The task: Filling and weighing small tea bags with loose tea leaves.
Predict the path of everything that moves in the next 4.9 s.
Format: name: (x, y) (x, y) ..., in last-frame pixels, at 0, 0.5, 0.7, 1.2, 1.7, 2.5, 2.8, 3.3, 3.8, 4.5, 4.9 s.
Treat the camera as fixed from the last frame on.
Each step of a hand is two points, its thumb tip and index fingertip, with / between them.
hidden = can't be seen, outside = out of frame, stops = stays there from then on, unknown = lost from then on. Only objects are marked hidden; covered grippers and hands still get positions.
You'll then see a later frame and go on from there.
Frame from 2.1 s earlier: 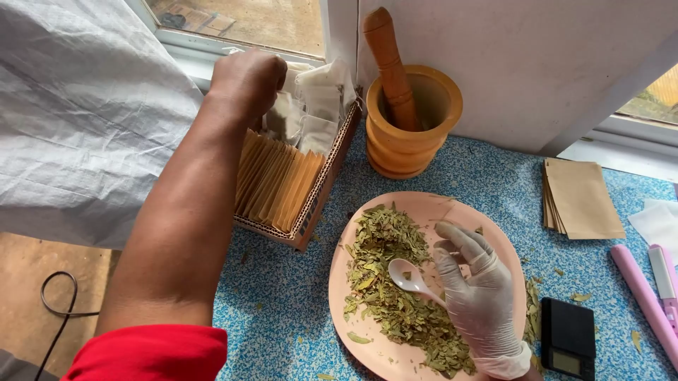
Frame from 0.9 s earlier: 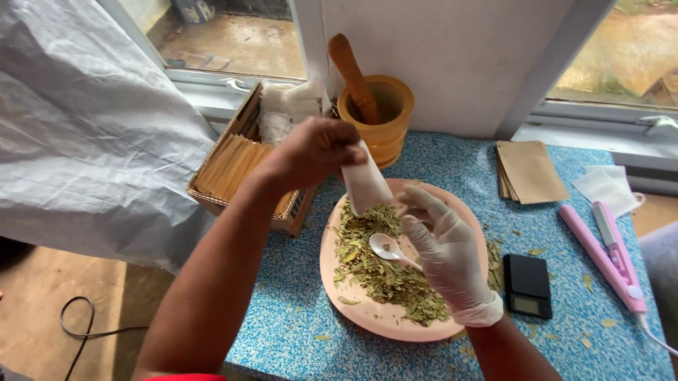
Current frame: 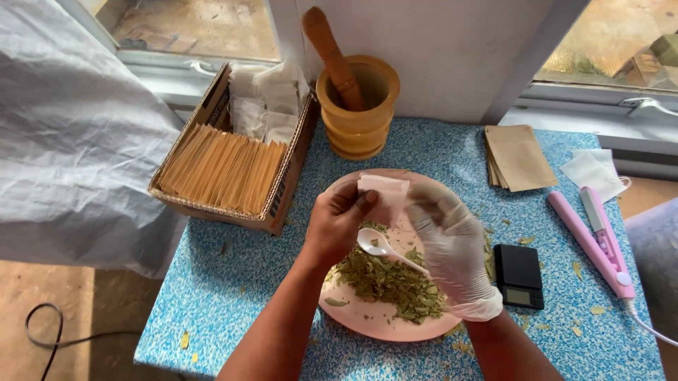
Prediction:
white tea bag: (385, 197) (390, 207) (390, 212) (394, 214) (393, 214) (389, 219) (391, 219) (389, 223) stops
left hand: (376, 192)/(382, 192) (387, 206)/(388, 201) (392, 210)/(390, 204) (385, 207)/(388, 208) (382, 204)/(386, 206) (379, 203)/(387, 209) (378, 206)/(388, 211) (385, 209)/(387, 205) (387, 216)/(392, 205) (388, 222)/(392, 203) (389, 220)/(389, 199)
right hand: (407, 200)/(408, 184) (405, 209)/(404, 198) (401, 208)/(401, 200) (404, 207)/(405, 196) (407, 208)/(404, 196) (405, 217)/(406, 203) (403, 217)/(408, 209) (391, 222)/(391, 212) (399, 219)/(394, 211) (387, 224)/(385, 215) (394, 218)/(388, 212)

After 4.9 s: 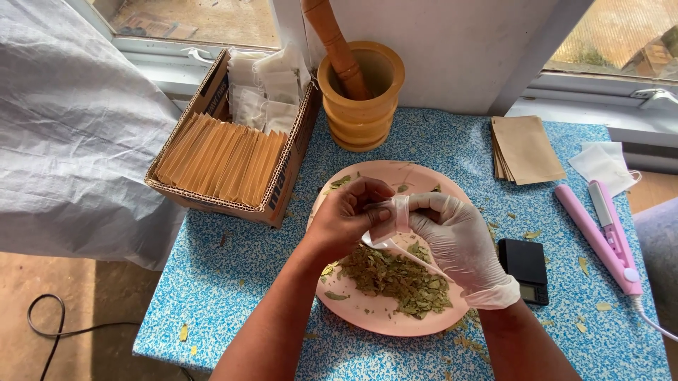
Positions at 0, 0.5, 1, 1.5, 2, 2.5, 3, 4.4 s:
white tea bag: (390, 216) (390, 213) (386, 202) (374, 187) (382, 190) (399, 214) (399, 223) (407, 197)
left hand: (392, 213)/(392, 192) (394, 213)/(391, 189) (378, 202)/(379, 180) (364, 184)/(365, 170) (372, 186)/(370, 176) (392, 208)/(394, 196) (390, 207)/(397, 197) (406, 222)/(398, 179)
right hand: (398, 211)/(392, 205) (402, 209)/(400, 203) (419, 198)/(418, 191) (436, 194)/(433, 186) (428, 197)/(429, 180) (414, 205)/(418, 184) (407, 213)/(410, 189) (436, 190)/(441, 175)

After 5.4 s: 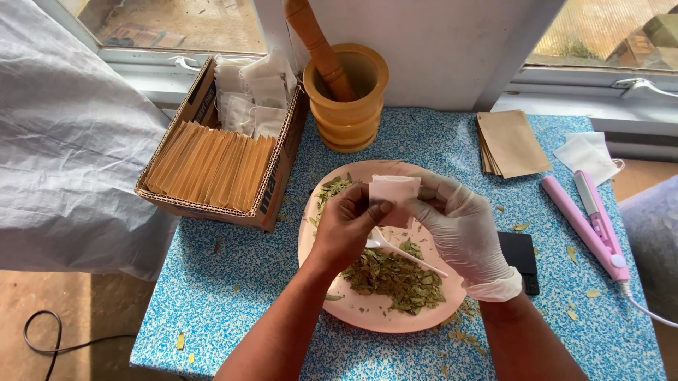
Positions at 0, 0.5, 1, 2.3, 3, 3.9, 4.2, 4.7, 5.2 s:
white tea bag: (393, 199) (391, 198) (395, 203) (411, 215) (528, 226) (527, 242) (518, 242) stops
left hand: (395, 204)/(391, 198) (396, 204)/(389, 200) (404, 204)/(398, 198) (418, 223)/(410, 211) (404, 215)/(401, 200) stops
right hand: (394, 199)/(401, 172) (430, 192)/(437, 163) (555, 268)/(545, 259) (440, 231)/(449, 194) (534, 239)/(549, 200) (535, 249)/(548, 215) (531, 253)/(548, 222) (555, 238)/(563, 222) (556, 238)/(562, 223)

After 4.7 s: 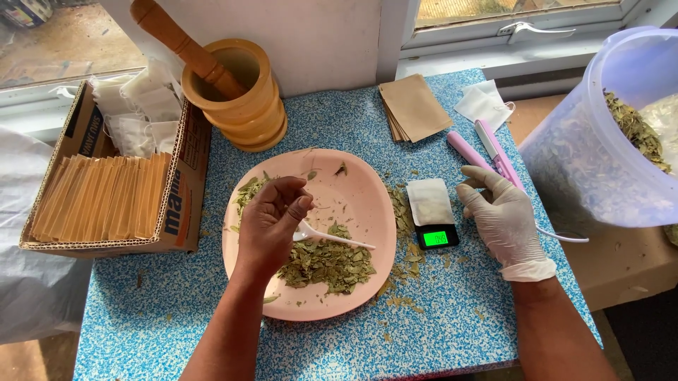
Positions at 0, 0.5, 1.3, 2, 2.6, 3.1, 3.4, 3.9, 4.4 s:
white tea bag: (430, 202) (430, 202) (430, 202) (430, 202) (403, 182) (275, 190) (251, 184) (257, 183) (277, 187)
white plastic spoon: (319, 235) (319, 235) (319, 235) (319, 235) (319, 235) (319, 235) (315, 230) (319, 221) (338, 164)
left hand: (307, 200)/(305, 183) (307, 199)/(305, 184) (307, 199)/(305, 182) (305, 199)/(303, 184) (301, 199)/(301, 183) (275, 190)/(270, 180) (247, 179)/(242, 173) (251, 182)/(252, 180) (266, 190)/(268, 182)
right hand: (458, 186)/(464, 169) (460, 186)/(464, 170) (458, 186)/(461, 171) (440, 173)/(448, 165) (419, 172)/(421, 144) (298, 182)/(302, 154) (310, 239)/(319, 228) (324, 230)/(325, 228) (339, 176)/(335, 158)

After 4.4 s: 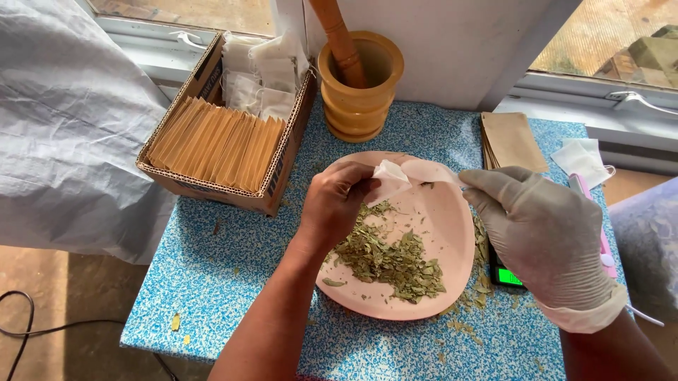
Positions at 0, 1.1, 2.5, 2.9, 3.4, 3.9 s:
white tea bag: (388, 181) (400, 185) (406, 192) (404, 191) (401, 183) (404, 194)
white plastic spoon: (450, 177) (436, 189) (433, 198) stops
left hand: (375, 181)/(377, 174) (389, 199)/(387, 161) (383, 198)/(390, 173) (382, 197)/(387, 172) (377, 194)/(382, 168) (385, 199)/(392, 172)
right hand: (465, 189)/(466, 171) (449, 199)/(443, 185) (438, 213)/(433, 204) (434, 214)/(428, 203) (442, 210)/(435, 199) (434, 215)/(428, 206)

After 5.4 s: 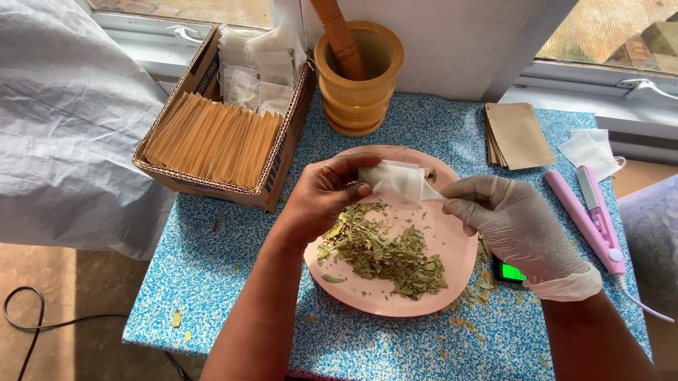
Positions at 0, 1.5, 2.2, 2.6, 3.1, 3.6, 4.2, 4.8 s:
white tea bag: (393, 180) (343, 167) (363, 177) (389, 192) (430, 191) (522, 217) (521, 235) (525, 236)
white plastic spoon: (432, 194) (441, 192) (413, 231) stops
left hand: (371, 192)/(378, 159) (383, 185)/(363, 128) (409, 200)/(373, 140) (419, 223)/(374, 135) (418, 210)/(415, 165) (421, 209)/(421, 176) stops
right hand: (445, 209)/(439, 199) (459, 209)/(454, 198) (409, 222)/(409, 211) (388, 216)/(396, 197) (438, 190)/(441, 179) (536, 221)/(533, 200) (538, 236)/(535, 218) (546, 232)/(546, 219)

